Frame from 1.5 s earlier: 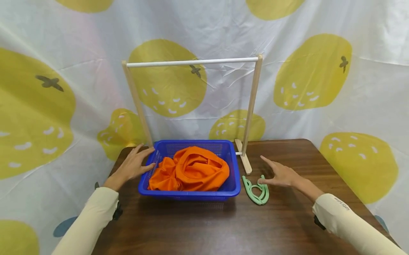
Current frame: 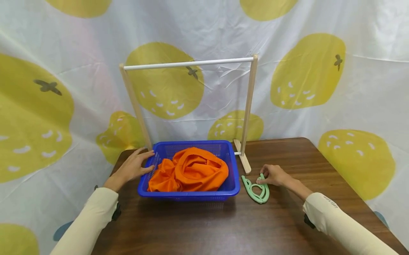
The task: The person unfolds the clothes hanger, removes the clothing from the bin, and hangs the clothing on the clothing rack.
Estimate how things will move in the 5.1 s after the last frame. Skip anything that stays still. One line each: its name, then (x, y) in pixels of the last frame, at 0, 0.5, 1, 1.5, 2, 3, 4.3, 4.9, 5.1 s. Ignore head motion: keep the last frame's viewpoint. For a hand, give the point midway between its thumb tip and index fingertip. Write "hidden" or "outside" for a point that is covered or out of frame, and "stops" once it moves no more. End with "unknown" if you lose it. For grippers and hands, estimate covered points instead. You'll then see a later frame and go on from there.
light green folding clothes hanger: (258, 194) (258, 194) (257, 192) (259, 181) (253, 167) (242, 153) (219, 148) (208, 150) (206, 150)
left hand: (160, 158) (160, 158) (160, 158) (160, 159) (160, 158) (161, 159) (180, 145) (189, 136) (193, 135)
right hand: (258, 176) (259, 174) (258, 169) (259, 160) (257, 146) (251, 132) (226, 127) (215, 129) (213, 130)

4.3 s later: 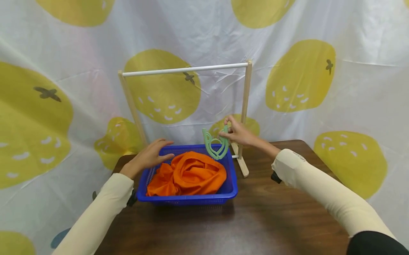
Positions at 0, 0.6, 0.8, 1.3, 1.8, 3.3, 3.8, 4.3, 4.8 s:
light green folding clothes hanger: (217, 151) (206, 152) (204, 153) (200, 153) (199, 151) (199, 140) (197, 139) (195, 136) (193, 131)
left hand: (178, 148) (187, 140) (191, 138) (195, 136) (190, 135) (177, 147) (182, 145) (180, 142) (177, 139)
right hand: (224, 130) (213, 132) (210, 133) (207, 132) (210, 129) (219, 117) (218, 117) (219, 118) (217, 126)

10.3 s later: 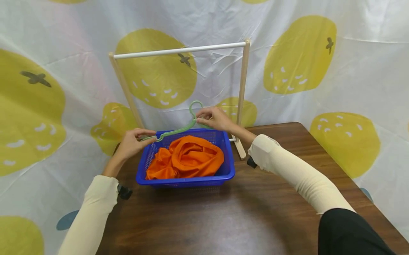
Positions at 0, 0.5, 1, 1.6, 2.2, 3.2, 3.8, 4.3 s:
light green folding clothes hanger: (194, 120) (191, 121) (190, 121) (191, 122) (185, 127) (182, 132) stops
left hand: (162, 136) (175, 136) (173, 135) (174, 136) (182, 134) (188, 134) stops
right hand: (199, 120) (196, 122) (207, 127) (208, 129) (203, 131) (202, 133) (203, 130) (209, 128)

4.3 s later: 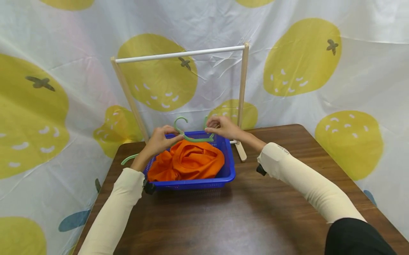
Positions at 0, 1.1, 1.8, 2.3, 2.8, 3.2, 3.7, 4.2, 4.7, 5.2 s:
light green folding clothes hanger: (181, 134) (175, 133) (172, 131) (172, 130) (176, 131) (179, 131) (186, 131) (196, 126) (204, 126) (208, 128)
left hand: (187, 137) (182, 136) (179, 133) (179, 133) (184, 133) (186, 133) (186, 135) (172, 143) (176, 140) (179, 141)
right hand: (209, 129) (220, 126) (224, 130) (224, 132) (216, 134) (213, 135) (211, 136) (219, 133) (211, 131) (211, 130)

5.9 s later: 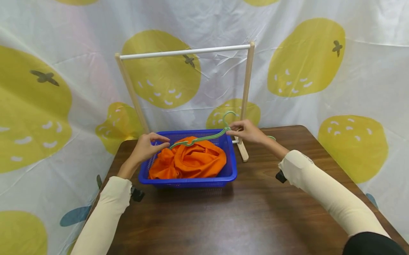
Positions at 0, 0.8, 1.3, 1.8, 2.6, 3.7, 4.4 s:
light green folding clothes hanger: (228, 128) (233, 134) (228, 135) (227, 132) (217, 131) (210, 128) (205, 128)
left hand: (174, 142) (172, 142) (174, 142) (177, 145) (186, 139) (180, 134) (189, 134)
right hand: (228, 132) (235, 136) (229, 137) (227, 135) (219, 133) (213, 130) (207, 131)

